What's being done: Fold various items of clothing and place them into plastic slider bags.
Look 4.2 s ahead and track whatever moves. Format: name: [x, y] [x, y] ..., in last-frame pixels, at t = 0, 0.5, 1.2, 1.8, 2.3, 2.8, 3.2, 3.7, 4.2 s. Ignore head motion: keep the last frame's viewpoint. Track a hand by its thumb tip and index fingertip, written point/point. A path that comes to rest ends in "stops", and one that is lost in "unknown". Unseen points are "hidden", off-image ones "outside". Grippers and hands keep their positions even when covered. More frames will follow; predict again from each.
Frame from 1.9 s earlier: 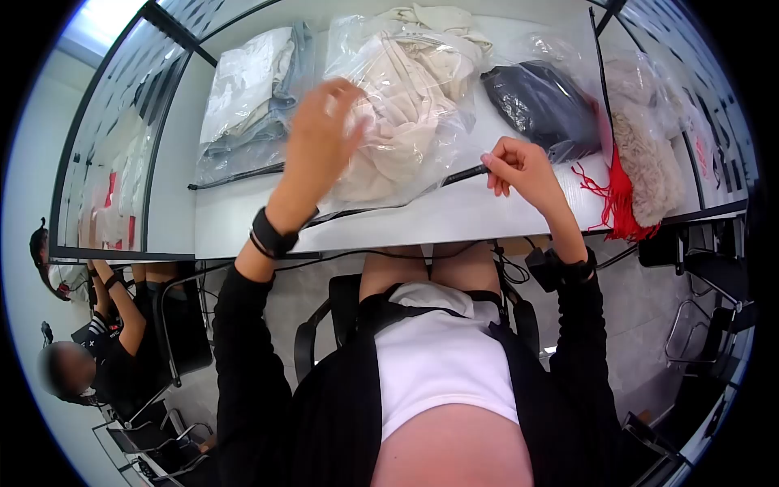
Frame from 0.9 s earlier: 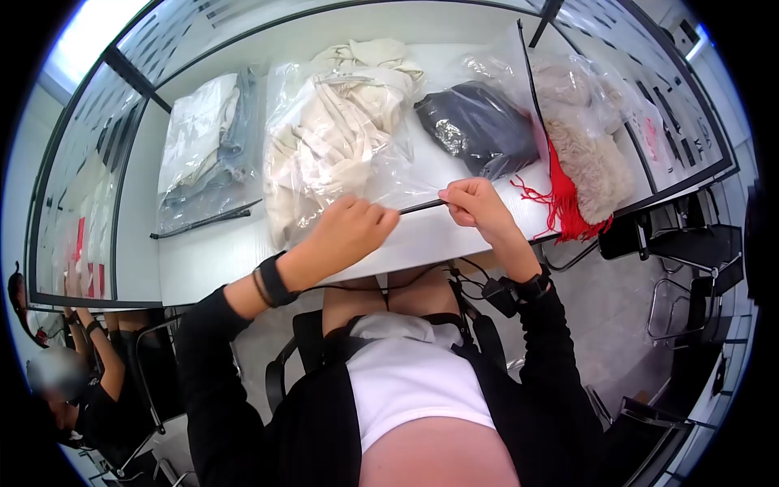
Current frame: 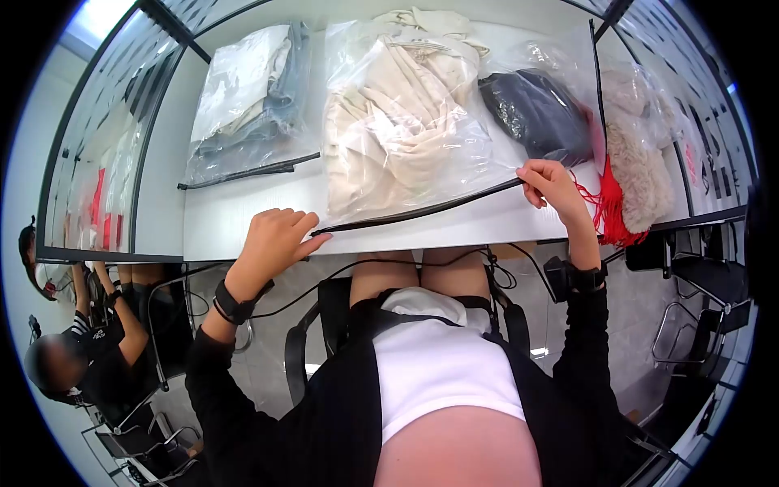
clear plastic bag with black slider zip: [408, 134] [410, 134] [408, 124] [401, 131] [399, 146] [577, 41] [593, 46] [542, 8] [542, 8]
cream pants with green leaf print: [371, 152] [371, 152] [371, 152] [358, 141] [373, 145] [335, 97] [315, 83] [241, 57] [240, 68]
cream top: [420, 88] [420, 88] [420, 88] [429, 81] [464, 111] [515, 85] [519, 86] [522, 76] [517, 53]
left hand: [324, 233]/[306, 229] [362, 236]/[345, 192] [381, 238]/[391, 226] [336, 203]/[343, 195] [350, 190]/[340, 141] [301, 114]/[285, 89] [277, 80]/[273, 71] [261, 100]/[283, 75] [294, 124]/[310, 83]
right hand: [517, 170]/[530, 190] [505, 160]/[516, 161] [453, 42]/[452, 38] [444, 44]/[457, 49] [467, 70]/[490, 86] unknown

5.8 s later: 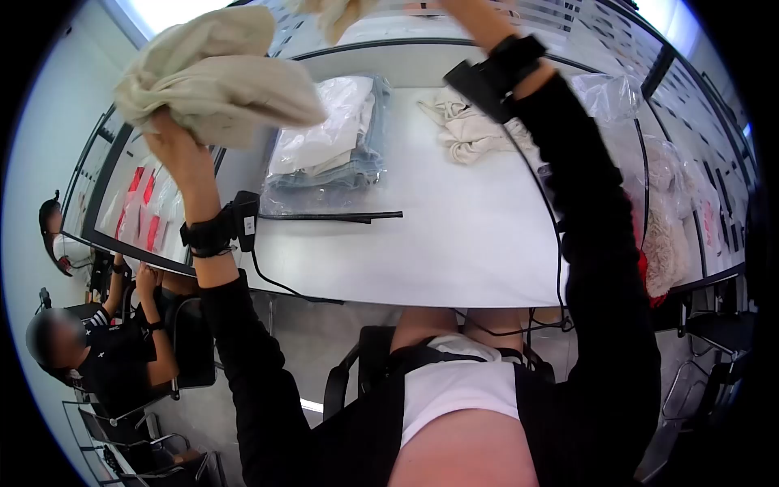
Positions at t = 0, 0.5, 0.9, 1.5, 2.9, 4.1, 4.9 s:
cream pants with green leaf print: [219, 79] [298, 66] [498, 220] [502, 235] [523, 248] [547, 279] [535, 233]
cream top: [335, 15] [341, 46] [350, 86] stops
left hand: [142, 109]/[139, 95] [247, 37]/[223, 20] [455, 261]/[465, 244] [493, 201]/[495, 168] [486, 348]/[504, 312] [499, 241]/[502, 219] [294, 101]/[260, 85]
right hand: outside [462, 159]/[433, 147] [552, 206]/[540, 199] [540, 210]/[537, 196] [526, 318]/[521, 298] [634, 294]/[640, 265] [660, 214]/[664, 178]

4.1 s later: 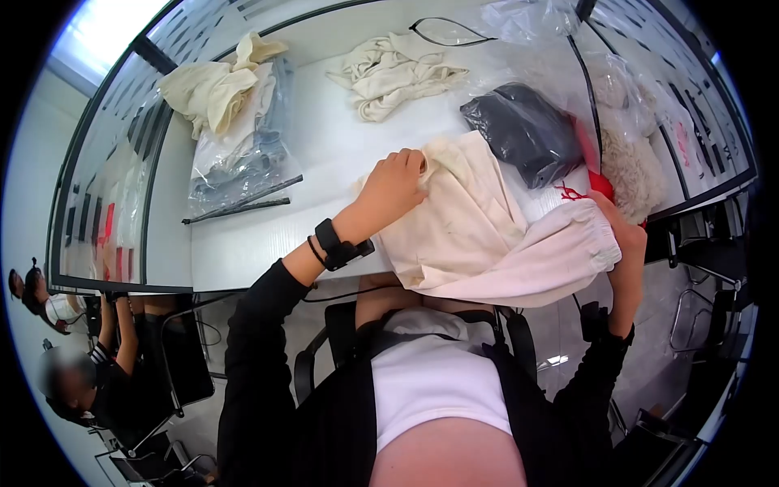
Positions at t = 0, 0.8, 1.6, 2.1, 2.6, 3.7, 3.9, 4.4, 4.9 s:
cream pants with green leaf print: [469, 225] [407, 173] [401, 184] [357, 127] [411, 50] [395, 178] [393, 183] [378, 190] [388, 193]
left hand: [421, 193]/[418, 169] [174, 115]/[144, 113] [394, 142]/[395, 133] [288, 89]/[288, 72] outside [402, 84]/[400, 73] [401, 104]/[406, 87] [377, 150]/[391, 125] [393, 182]/[427, 139]
right hand: [596, 227]/[595, 191] [604, 124]/[602, 82] [488, 143]/[463, 88] [511, 55]/[512, 32] unknown

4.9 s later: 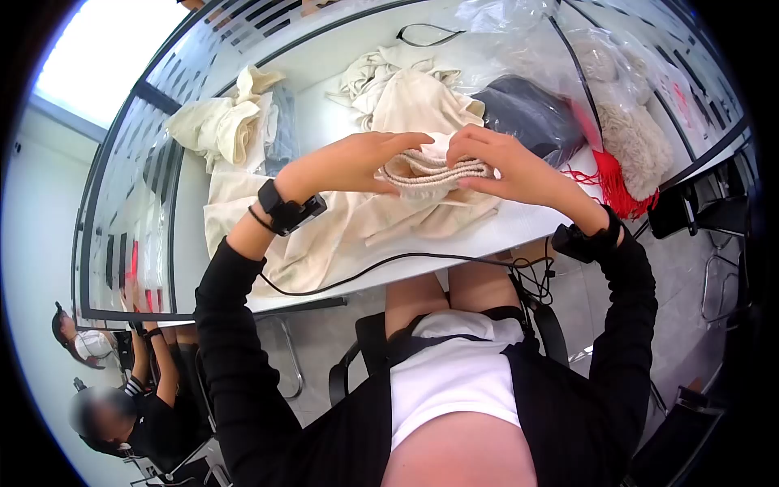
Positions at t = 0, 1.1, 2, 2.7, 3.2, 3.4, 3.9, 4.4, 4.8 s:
cream pants with green leaf print: [396, 201] hidden hidden [364, 115] [390, 160] [423, 186] [431, 186] [410, 191] [399, 181]

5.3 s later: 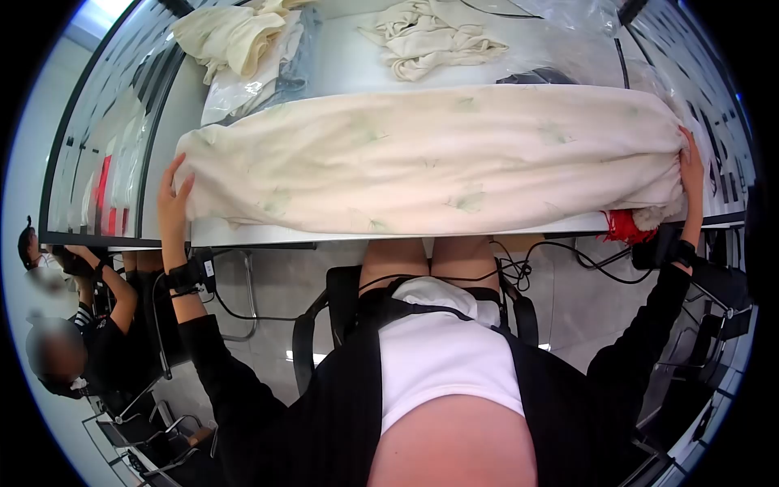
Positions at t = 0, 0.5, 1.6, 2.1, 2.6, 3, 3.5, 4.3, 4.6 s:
cream pants with green leaf print: [432, 158] [421, 161] [398, 162] [391, 174] [412, 170] [438, 170] [440, 165] [442, 174] [438, 157]
left hand: [192, 176]/[185, 155] [414, 200]/[428, 137] [160, 151]/[164, 145] [212, 195]/[204, 157] [204, 214]/[217, 196] [223, 238]/[227, 221] [207, 172]/[208, 171] [156, 162]/[160, 159] [194, 151]/[191, 152]
right hand: [684, 150]/[680, 124] [497, 127]/[463, 140] [632, 76]/[617, 67] [281, 75]/[293, 86] [444, 127]/[431, 121] [664, 146]/[653, 141] [672, 144]/[676, 154] [704, 130]/[700, 130] [682, 135]/[683, 145]

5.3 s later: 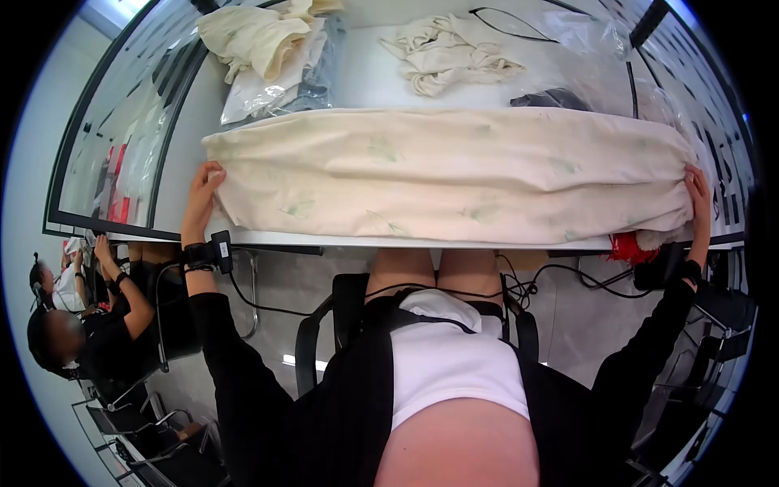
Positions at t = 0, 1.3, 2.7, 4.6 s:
cream pants with green leaf print: [450, 174] [468, 191] [487, 177] hidden
left hand: [222, 175]/[222, 170] [421, 93]/[393, 20] [528, 114]/[521, 98] unknown
right hand: [687, 177]/[686, 168] [577, 63]/[549, 48] [544, 177]/[536, 125] unknown

